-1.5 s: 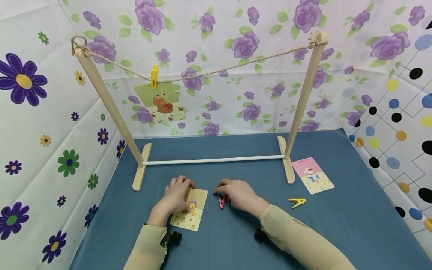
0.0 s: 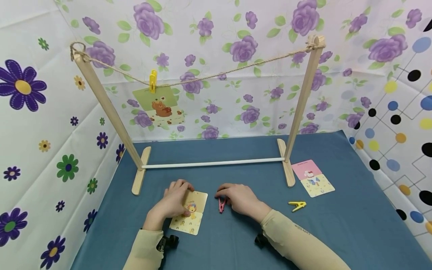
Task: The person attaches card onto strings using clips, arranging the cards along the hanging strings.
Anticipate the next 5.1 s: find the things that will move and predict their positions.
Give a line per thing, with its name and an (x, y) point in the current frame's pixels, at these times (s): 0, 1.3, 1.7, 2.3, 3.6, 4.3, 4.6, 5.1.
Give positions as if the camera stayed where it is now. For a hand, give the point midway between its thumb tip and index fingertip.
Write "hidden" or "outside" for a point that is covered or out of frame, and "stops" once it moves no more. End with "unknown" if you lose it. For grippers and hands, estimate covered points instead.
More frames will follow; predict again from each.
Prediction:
yellow lion card: (190, 212) (188, 212) (187, 210) (191, 205) (191, 206) (192, 206) (194, 199) (195, 193)
red clothespin: (221, 205) (218, 208) (219, 206) (222, 201) (227, 196) (230, 196) (232, 196) (234, 194)
left hand: (191, 200) (188, 195) (186, 192) (186, 187) (182, 191) (183, 195) (184, 193) (184, 189)
right hand: (220, 195) (219, 203) (220, 203) (223, 199) (228, 195) (230, 195) (232, 195) (235, 193)

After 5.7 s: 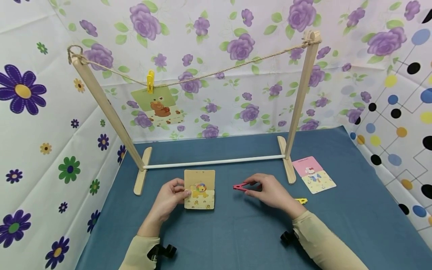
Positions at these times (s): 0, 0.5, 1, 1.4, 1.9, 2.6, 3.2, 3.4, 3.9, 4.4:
yellow lion card: (200, 190) (201, 189) (200, 187) (199, 182) (201, 178) (205, 175) (207, 172) (207, 166) (209, 160) (212, 157)
red clothespin: (240, 187) (244, 185) (246, 183) (250, 175) (255, 167) (259, 161) (257, 155) (256, 152) (254, 144) (254, 135)
left hand: (188, 188) (189, 188) (188, 186) (188, 182) (189, 177) (193, 174) (194, 171) (195, 167) (197, 163) (200, 159)
right hand: (241, 187) (244, 184) (246, 183) (250, 175) (255, 167) (259, 161) (258, 155) (258, 152) (256, 143) (257, 136)

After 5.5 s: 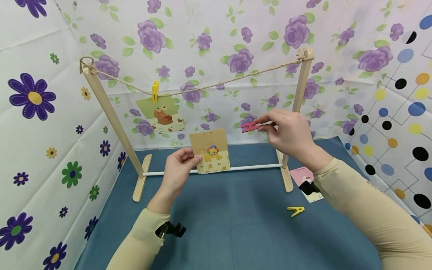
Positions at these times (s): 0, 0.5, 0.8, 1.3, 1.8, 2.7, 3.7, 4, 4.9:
yellow lion card: (210, 151) (209, 147) (208, 145) (207, 142) (208, 141) (209, 126) (208, 116) stops
red clothespin: (250, 127) (249, 122) (248, 117) (245, 112) (244, 106) (232, 86) (218, 78) (217, 80) (216, 86)
left hand: (199, 153) (197, 149) (196, 147) (196, 145) (197, 144) (198, 129) (197, 118) stops
right hand: (255, 125) (256, 119) (254, 114) (251, 109) (249, 104) (237, 84) (222, 76) (222, 77) (221, 81)

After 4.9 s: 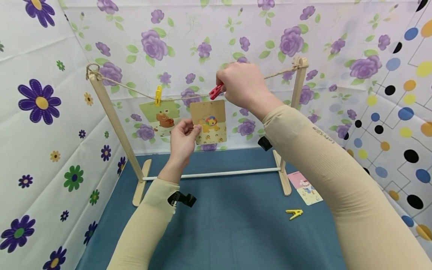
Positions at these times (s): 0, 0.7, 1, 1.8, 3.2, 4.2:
yellow lion card: (209, 122) (211, 126) (212, 127) (213, 126) (211, 124) (218, 118)
red clothespin: (217, 92) (219, 98) (219, 101) (218, 102) (216, 102) (214, 96)
right hand: (221, 87) (222, 93) (224, 93) (222, 94) (220, 101) (231, 109)

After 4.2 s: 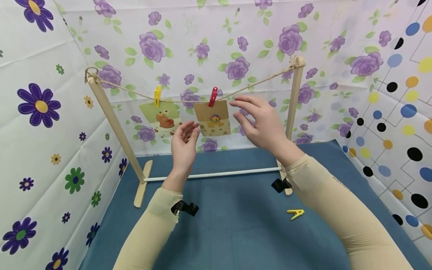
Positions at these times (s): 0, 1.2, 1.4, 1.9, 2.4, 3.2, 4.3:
left hand: (194, 125) (204, 148) (208, 155) (220, 165) (226, 168) (253, 184) (271, 194)
right hand: (229, 109) (251, 134) (257, 137) (274, 145) (293, 151) (309, 163) (307, 176)

